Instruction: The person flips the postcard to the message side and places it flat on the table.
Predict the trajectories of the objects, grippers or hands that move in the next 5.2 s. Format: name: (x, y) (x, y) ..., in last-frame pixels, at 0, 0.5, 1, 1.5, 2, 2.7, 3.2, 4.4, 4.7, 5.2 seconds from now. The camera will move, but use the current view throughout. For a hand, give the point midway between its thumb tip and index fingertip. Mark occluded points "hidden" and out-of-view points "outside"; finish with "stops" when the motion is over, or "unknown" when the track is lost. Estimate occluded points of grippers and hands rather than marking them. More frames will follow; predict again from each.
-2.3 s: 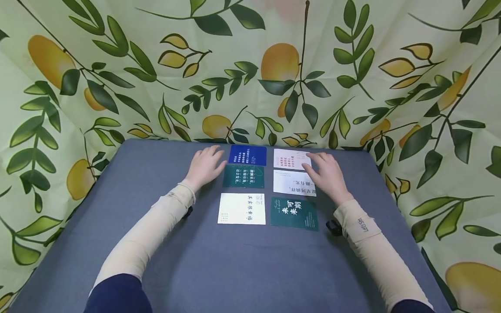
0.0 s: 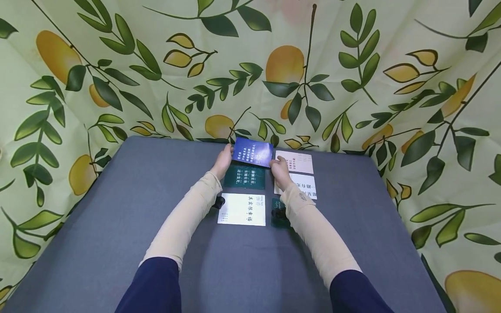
left hand: (234, 146) (235, 146) (228, 144) (232, 147) (233, 154) (233, 163) stops
right hand: (276, 159) (278, 154) (272, 152) (274, 151) (270, 155) (268, 161) stops

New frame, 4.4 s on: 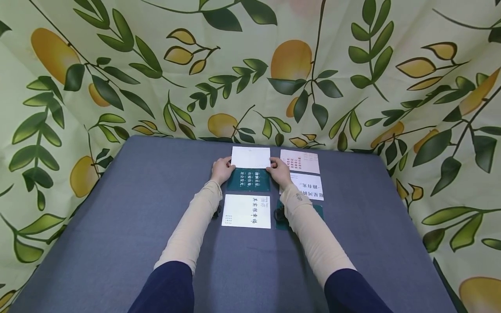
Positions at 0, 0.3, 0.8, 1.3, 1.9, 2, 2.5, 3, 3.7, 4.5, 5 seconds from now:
left hand: (234, 161) (234, 161) (235, 161) (232, 155) (267, 144) (272, 144) (276, 149) (276, 150) (276, 151) (281, 147) (283, 148)
right hand: (271, 163) (270, 162) (270, 163) (271, 158) (308, 154) (314, 156) (325, 162) (330, 163) (332, 165) (326, 157) (326, 155)

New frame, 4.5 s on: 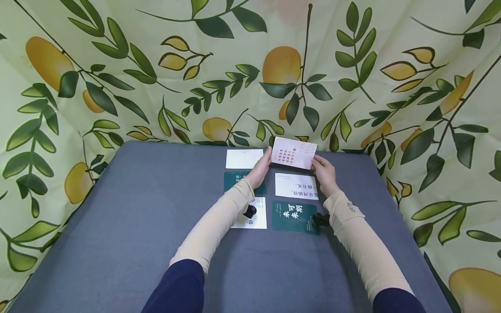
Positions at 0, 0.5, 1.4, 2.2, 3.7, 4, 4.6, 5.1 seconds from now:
left hand: (274, 148) (276, 150) (275, 156) (274, 161) (282, 172) (282, 171) (283, 173) (281, 164)
right hand: (318, 157) (318, 155) (315, 159) (312, 163) (308, 172) (308, 172) (308, 169) (303, 163)

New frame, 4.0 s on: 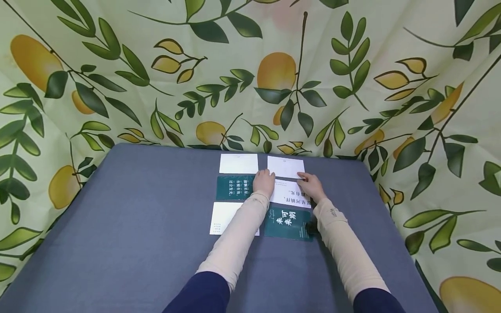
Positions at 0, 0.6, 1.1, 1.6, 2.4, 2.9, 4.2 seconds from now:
dark green postcard with small white text: (236, 188) (236, 188) (236, 188) (236, 188) (236, 188) (242, 188) (243, 179)
left hand: (276, 176) (277, 178) (275, 169) (257, 176) (229, 183) (220, 178) (218, 171)
right hand: (302, 177) (302, 174) (297, 169) (277, 170) (260, 185) (261, 185) (266, 179)

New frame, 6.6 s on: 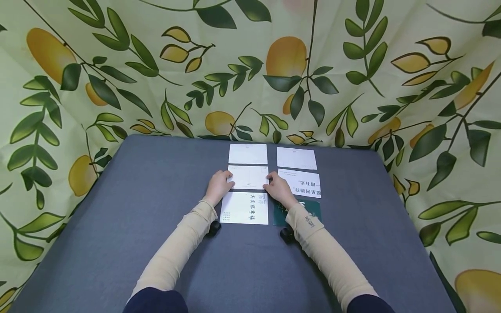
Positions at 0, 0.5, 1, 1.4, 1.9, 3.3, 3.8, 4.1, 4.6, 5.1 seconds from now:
left hand: (234, 179) (234, 180) (257, 178) (279, 180) (279, 176) (278, 179) (280, 176) (280, 173) (285, 183) (287, 187)
right hand: (268, 182) (267, 181) (285, 173) (312, 174) (318, 178) (325, 172) (328, 173) (330, 175) (324, 181) (322, 185)

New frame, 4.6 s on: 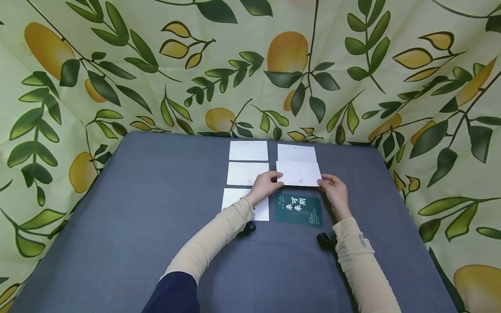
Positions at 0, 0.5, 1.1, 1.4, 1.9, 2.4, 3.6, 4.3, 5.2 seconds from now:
cream postcard with green calligraphy: (235, 197) (235, 197) (235, 197) (235, 197) (235, 197) (235, 197) (240, 208) (241, 199) (247, 187)
left hand: (286, 180) (287, 183) (287, 188) (286, 187) (289, 180) (269, 184) (234, 195) (220, 187) (225, 182)
right hand: (325, 178) (322, 182) (321, 182) (319, 183) (321, 183) (304, 180) (268, 202) (274, 195) (279, 186)

